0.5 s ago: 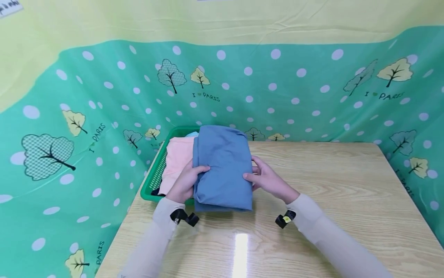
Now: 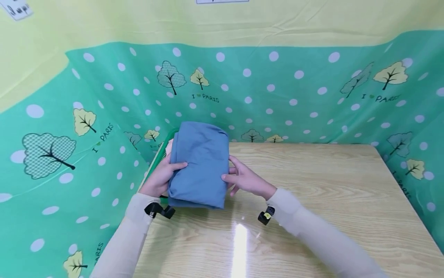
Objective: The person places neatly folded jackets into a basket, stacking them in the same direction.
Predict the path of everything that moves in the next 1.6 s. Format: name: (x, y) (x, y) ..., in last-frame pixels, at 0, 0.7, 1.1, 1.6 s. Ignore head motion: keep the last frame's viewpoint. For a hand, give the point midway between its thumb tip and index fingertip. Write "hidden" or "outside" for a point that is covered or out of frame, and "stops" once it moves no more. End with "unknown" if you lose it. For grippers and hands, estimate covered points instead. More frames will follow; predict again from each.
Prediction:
folded blue jacket: (200, 165) (187, 159) (185, 163) (184, 165)
left hand: (181, 155) (169, 148) (164, 150) (164, 152)
right hand: (220, 166) (206, 161) (201, 164) (195, 172)

